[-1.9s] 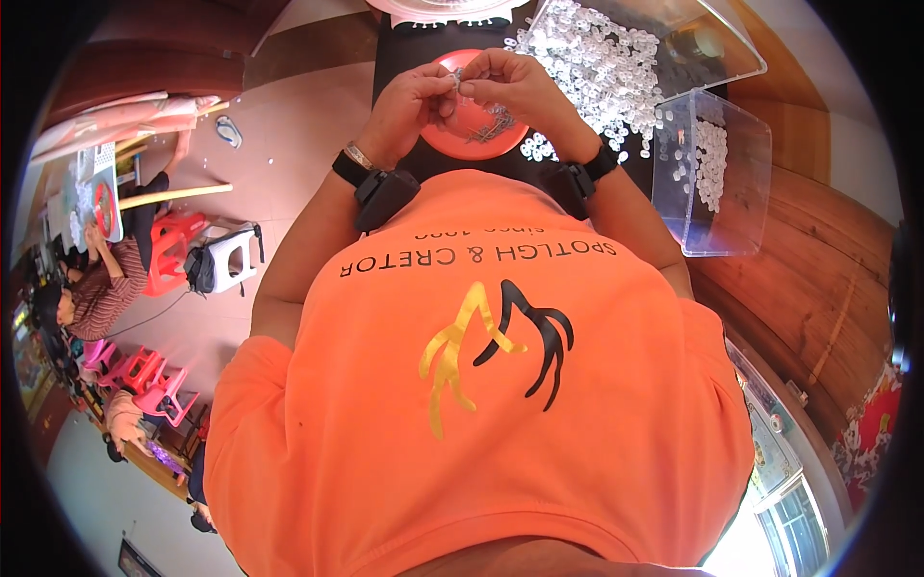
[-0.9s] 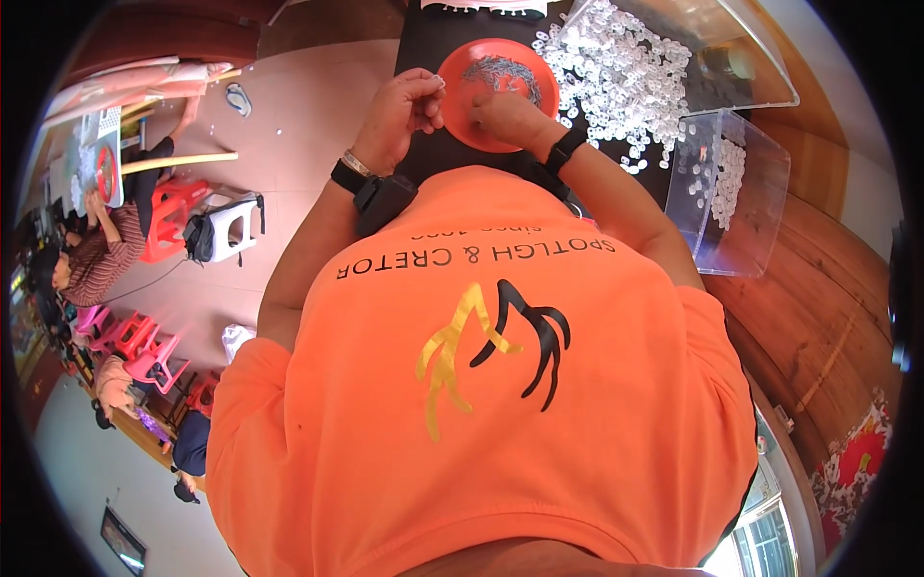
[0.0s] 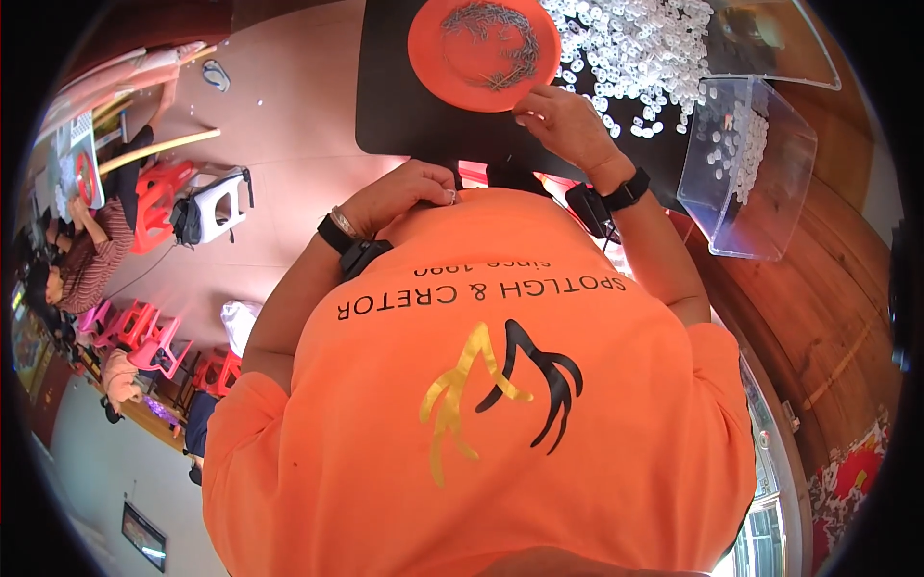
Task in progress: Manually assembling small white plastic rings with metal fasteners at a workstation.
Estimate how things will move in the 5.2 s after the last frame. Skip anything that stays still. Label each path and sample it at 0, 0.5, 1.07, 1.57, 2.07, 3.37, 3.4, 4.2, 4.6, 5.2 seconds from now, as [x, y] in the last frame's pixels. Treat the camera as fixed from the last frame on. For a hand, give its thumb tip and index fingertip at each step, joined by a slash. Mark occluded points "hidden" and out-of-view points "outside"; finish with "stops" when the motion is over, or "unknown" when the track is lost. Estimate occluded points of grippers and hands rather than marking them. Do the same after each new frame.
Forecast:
white plastic ring: [453, 195] [445, 194] [472, 48] [735, 14] [733, 25] outside outside [654, 30] [639, 7] [647, 21]
small metal pin: hidden hidden [593, 43] [747, 38] [747, 35] outside outside [658, 40] hidden hidden
white plastic ring: hidden hidden hidden hidden hidden [594, 33] [601, 27] [662, 39] [667, 17] [670, 19]
left hand: [444, 196]/[446, 209] [442, 193]/[443, 207] [464, 51]/[468, 72] [741, 22]/[712, 38] [728, 26]/[703, 44] outside/[573, 12] outside/[574, 12] [643, 9]/[641, 40] [628, 1]/[624, 26] [635, 10]/[624, 38]
right hand: [526, 117]/[523, 111] [519, 158]/[520, 154] [606, 58]/[591, 45] [798, 55]/[761, 37] [769, 40]/[743, 37] [596, 40]/[593, 35] [606, 37]/[601, 30] [681, 62]/[666, 44] [691, 34]/[673, 11] [692, 40]/[679, 20]

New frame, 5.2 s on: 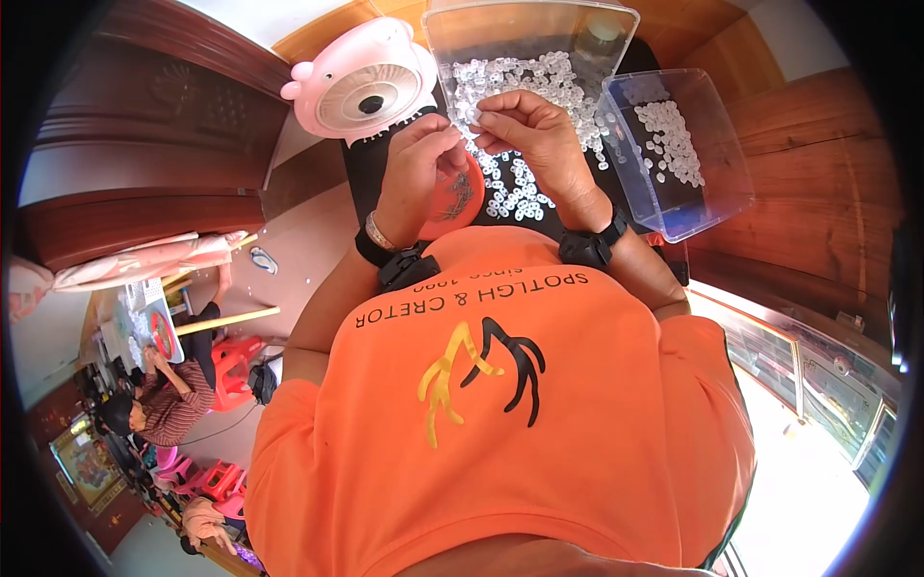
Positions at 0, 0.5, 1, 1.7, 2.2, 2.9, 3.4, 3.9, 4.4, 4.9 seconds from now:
white plastic ring: [472, 115] [468, 122] [467, 121] [456, 113] [450, 114] [448, 120] [451, 125] [456, 125] [464, 135] [472, 136]
left hand: [450, 129]/[458, 148] [455, 132]/[465, 149] [458, 131]/[472, 145] [444, 114]/[467, 125] [431, 121]/[447, 126] [434, 126]/[450, 134] [440, 130]/[450, 141] [447, 127]/[451, 150] [446, 134]/[444, 157] [455, 131]/[450, 158]
right hand: [489, 116]/[481, 109] [482, 125]/[476, 119] [482, 125]/[473, 116] [451, 143]/[454, 105] [446, 144]/[440, 108] [454, 141]/[448, 117] [462, 150]/[448, 122] [455, 160]/[449, 122] [450, 164]/[453, 134] [457, 164]/[463, 134]

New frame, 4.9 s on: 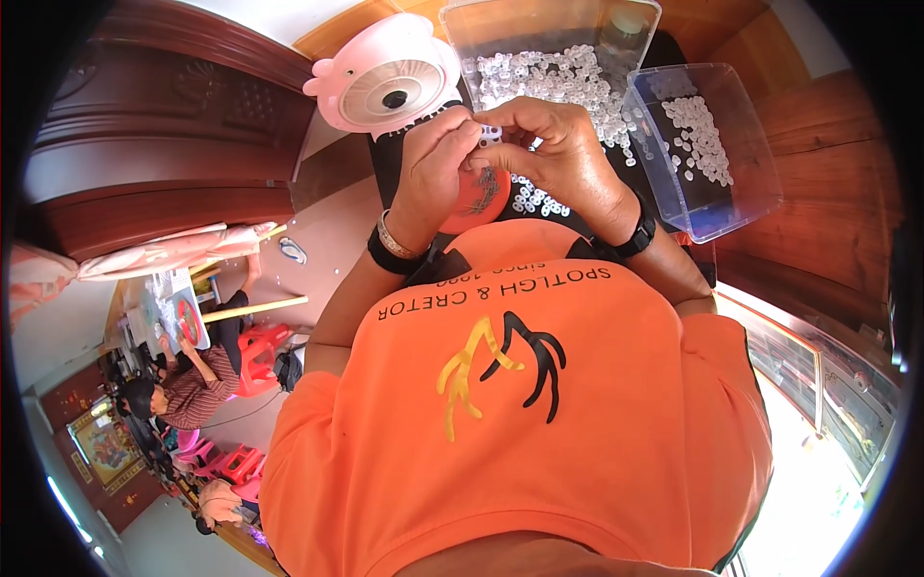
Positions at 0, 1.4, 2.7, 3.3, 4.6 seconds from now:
white plastic ring: hidden hidden hidden [500, 152] [372, 175]
left hand: [474, 127]/[470, 153] [428, 140]/[440, 158] [384, 186]/[396, 201] [460, 170]/[471, 183] [370, 174]/[371, 193]
right hand: [476, 160]/[482, 129] [665, 77]/[672, 62] [543, 143]/[543, 141] [505, 151]/[503, 151] [477, 180]/[480, 175]

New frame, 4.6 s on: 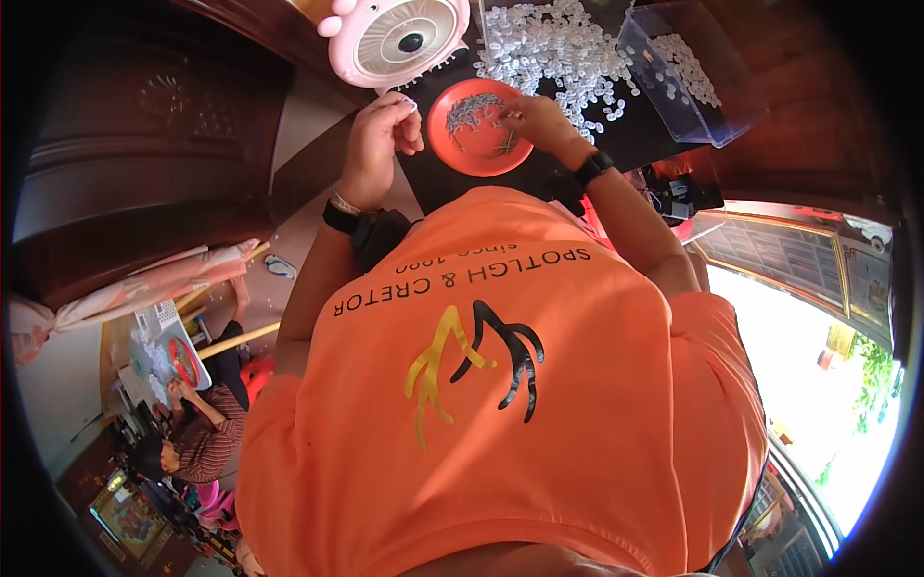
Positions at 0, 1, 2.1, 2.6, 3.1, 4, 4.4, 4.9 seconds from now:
white plastic ring: [411, 102] [381, 130] [490, 69] [489, 72] [488, 76] [488, 88] [458, 90] [450, 91]
small metal pin: hidden hidden [499, 60] [497, 62] [497, 67] [494, 86] [464, 83] [458, 85]
left hand: [409, 102]/[412, 122] [377, 126]/[384, 137] [489, 72]/[496, 92] [488, 77]/[494, 95] [488, 81]/[493, 99] [485, 85]/[488, 109] [452, 92]/[461, 109] [447, 93]/[454, 114]
right hand: [502, 119]/[501, 116] [461, 143]/[457, 143] [519, 59]/[514, 51] [516, 63]/[513, 54] [514, 67]/[511, 57] [511, 79]/[503, 59] [574, 92]/[572, 89] [552, 97]/[557, 91]

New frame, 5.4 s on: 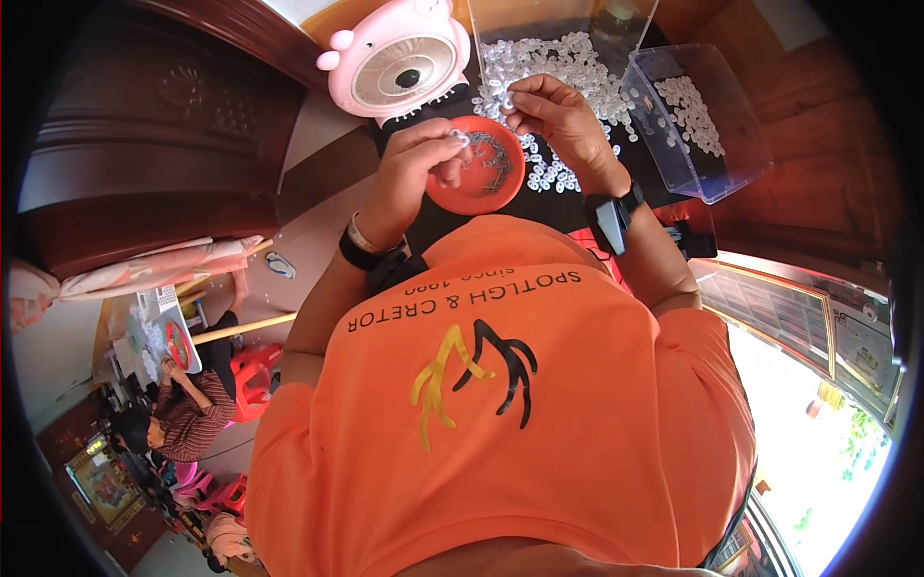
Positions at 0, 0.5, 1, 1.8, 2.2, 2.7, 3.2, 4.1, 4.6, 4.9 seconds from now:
white plastic ring: [461, 137] [450, 119] [455, 127] [463, 138] [464, 137] [467, 132] [465, 135] [456, 133] [463, 146] [465, 151]
white plastic ring: [507, 100] [463, 115] [467, 109] [464, 120] [463, 125] [469, 126] [466, 126] [457, 126] [464, 138] [466, 143]
left hand: [453, 138]/[462, 156] [443, 122]/[462, 139] [448, 126]/[452, 151] [458, 136]/[457, 157] [458, 134]/[458, 158] [457, 126]/[469, 149] [449, 122]/[467, 141] [443, 125]/[449, 150] [447, 130]/[450, 156] [444, 137]/[446, 164]
right hand: [521, 97]/[510, 93] [481, 118]/[477, 112] [484, 112]/[475, 103] unknown

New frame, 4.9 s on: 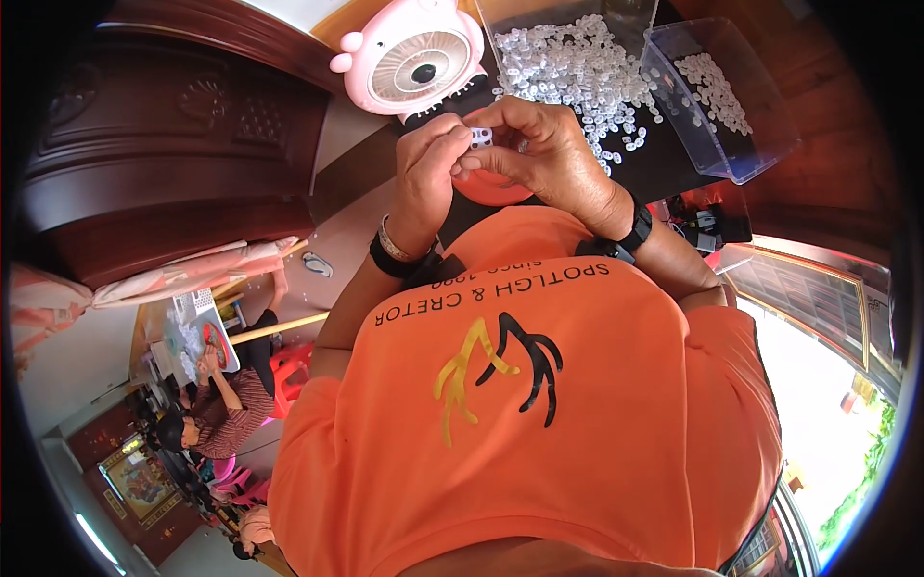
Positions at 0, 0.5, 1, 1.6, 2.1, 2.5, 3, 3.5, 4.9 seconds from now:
white plastic ring: [481, 141] [480, 140] [472, 132] [467, 122] [472, 128] [475, 135] [479, 134] [714, 37] hidden
white plastic ring: [481, 133] [480, 132] [471, 123] [465, 116] [472, 120] [476, 128] [479, 130] [714, 34] hidden
left hand: [459, 129]/[463, 156] [459, 128]/[452, 157] [452, 119]/[456, 145] [448, 113]/[462, 128] [453, 114]/[464, 130] [453, 122]/[462, 145] [462, 137]/[472, 136] [437, 120]/[454, 138] [452, 134]/[465, 155]
right hand: [470, 163]/[473, 132] [470, 164]/[467, 127] [466, 155]/[462, 118] [470, 137]/[459, 109] [468, 143]/[460, 115] [466, 151]/[465, 120] [469, 145]/[479, 132] [705, 37]/[709, 23] [572, 100]/[571, 94]

